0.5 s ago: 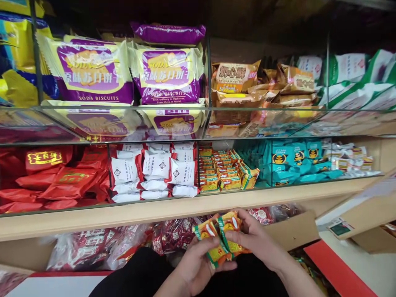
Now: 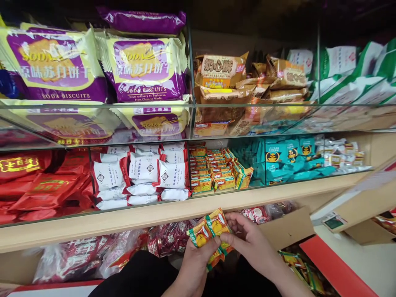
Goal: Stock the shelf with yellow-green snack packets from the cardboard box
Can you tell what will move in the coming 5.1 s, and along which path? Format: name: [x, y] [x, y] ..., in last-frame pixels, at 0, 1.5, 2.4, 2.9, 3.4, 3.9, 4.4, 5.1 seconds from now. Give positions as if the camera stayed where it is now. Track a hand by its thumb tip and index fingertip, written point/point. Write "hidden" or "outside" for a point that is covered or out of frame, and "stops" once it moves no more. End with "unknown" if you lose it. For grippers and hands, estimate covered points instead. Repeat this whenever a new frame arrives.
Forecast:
yellow-green snack packet: [219, 229] [217, 225] [221, 247] [221, 165] hidden hidden hidden hidden
yellow-green snack packet: [203, 239] [201, 233] [194, 225] [209, 245] [213, 240] [217, 231] [231, 235] [225, 163]
left hand: [220, 235]/[216, 218] [217, 232]/[215, 220] [212, 221]/[204, 210] [210, 229]/[214, 229] [214, 230]/[214, 229] [223, 229]/[218, 220] [245, 256]/[235, 225] [223, 241]/[232, 238]
right hand: [222, 235]/[219, 221] [215, 170]/[213, 169] [222, 253]/[219, 223] [227, 170]/[222, 158] [200, 158]/[199, 146] [220, 173]/[219, 170] [235, 223]/[231, 223] [232, 170]/[228, 157]

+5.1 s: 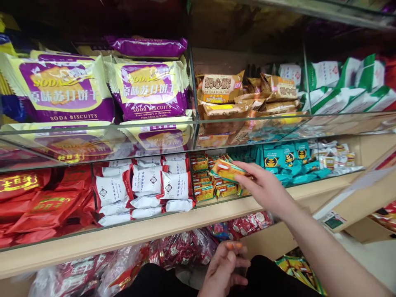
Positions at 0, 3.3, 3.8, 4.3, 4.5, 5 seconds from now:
yellow-green snack packet: hidden hidden hidden [250, 259] [233, 254] [257, 253]
yellow-green snack packet: hidden hidden hidden [237, 265] [221, 265] [231, 277]
left hand: [230, 252]/[239, 248] outside outside/[258, 296] [238, 260]/[230, 233] [230, 265]/[215, 232] [234, 256]/[229, 244]

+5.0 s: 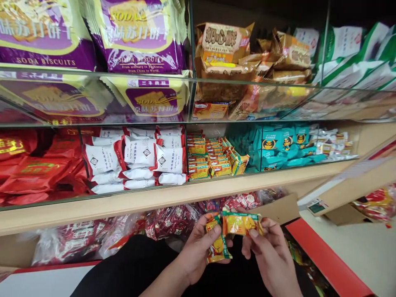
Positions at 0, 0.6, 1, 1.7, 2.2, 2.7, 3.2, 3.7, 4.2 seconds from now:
yellow-green snack packet: [241, 224] [233, 230] [234, 155] [199, 146] hidden hidden hidden hidden hidden
yellow-green snack packet: [216, 243] [218, 248] [216, 234] [220, 234] [213, 217] [225, 217] [216, 224] [220, 222] [234, 222]
left hand: [220, 226]/[217, 217] [224, 233]/[219, 225] [221, 228]/[214, 220] [224, 233]/[220, 219] [212, 217]/[209, 207] [224, 225]/[216, 215] [218, 221]/[215, 214] [222, 227]/[216, 211] [218, 222]/[213, 211]
right hand: [253, 230]/[261, 230] [241, 230]/[240, 234] [229, 157]/[230, 150] [200, 152]/[199, 149] [220, 173]/[216, 173] [233, 209]/[227, 211] [221, 228]/[216, 216] [226, 224]/[221, 215] [241, 213]/[237, 202]

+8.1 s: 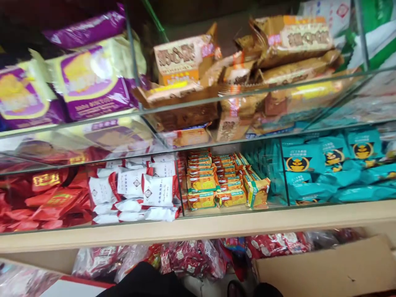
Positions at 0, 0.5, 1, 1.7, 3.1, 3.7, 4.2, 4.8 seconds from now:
yellow-green snack packet: hidden hidden outside [243, 277] hidden hidden hidden hidden
yellow-green snack packet: hidden hidden outside outside outside outside outside [195, 176]

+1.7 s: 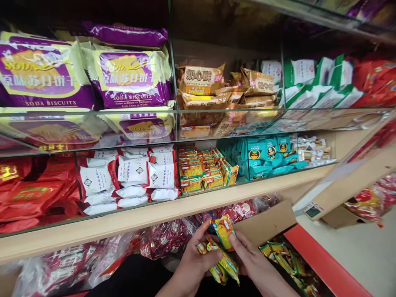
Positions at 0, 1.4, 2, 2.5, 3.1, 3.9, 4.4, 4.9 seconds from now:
yellow-green snack packet: [225, 261] [216, 247] [224, 237] [230, 245] [192, 163] [192, 179] stops
yellow-green snack packet: [213, 266] [203, 250] [211, 254] [212, 258] [208, 251] [207, 247] [212, 247] [217, 237]
left hand: [223, 252]/[211, 222] [215, 252]/[212, 228] [215, 234]/[212, 227] [224, 245]/[219, 235] [217, 234]/[211, 233] [210, 226]/[208, 229] [212, 241]/[209, 227] [219, 239]/[212, 225]
right hand: [232, 233]/[222, 229] [211, 189]/[206, 184] [241, 230]/[230, 227] [231, 248]/[224, 229] [197, 164]/[203, 160] [201, 177]/[200, 172] [203, 179]/[199, 172] [207, 187]/[204, 189]

